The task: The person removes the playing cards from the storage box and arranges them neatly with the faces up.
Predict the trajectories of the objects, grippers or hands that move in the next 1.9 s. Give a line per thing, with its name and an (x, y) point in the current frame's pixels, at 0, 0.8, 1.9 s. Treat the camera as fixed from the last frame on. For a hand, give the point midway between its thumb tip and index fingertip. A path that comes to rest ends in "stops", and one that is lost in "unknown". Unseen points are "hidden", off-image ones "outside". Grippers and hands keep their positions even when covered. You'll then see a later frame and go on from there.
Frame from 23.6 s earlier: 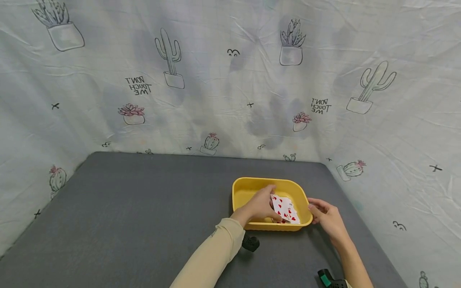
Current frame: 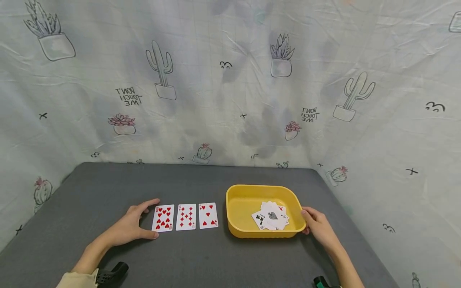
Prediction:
left hand: (155, 218) (235, 209) (270, 214)

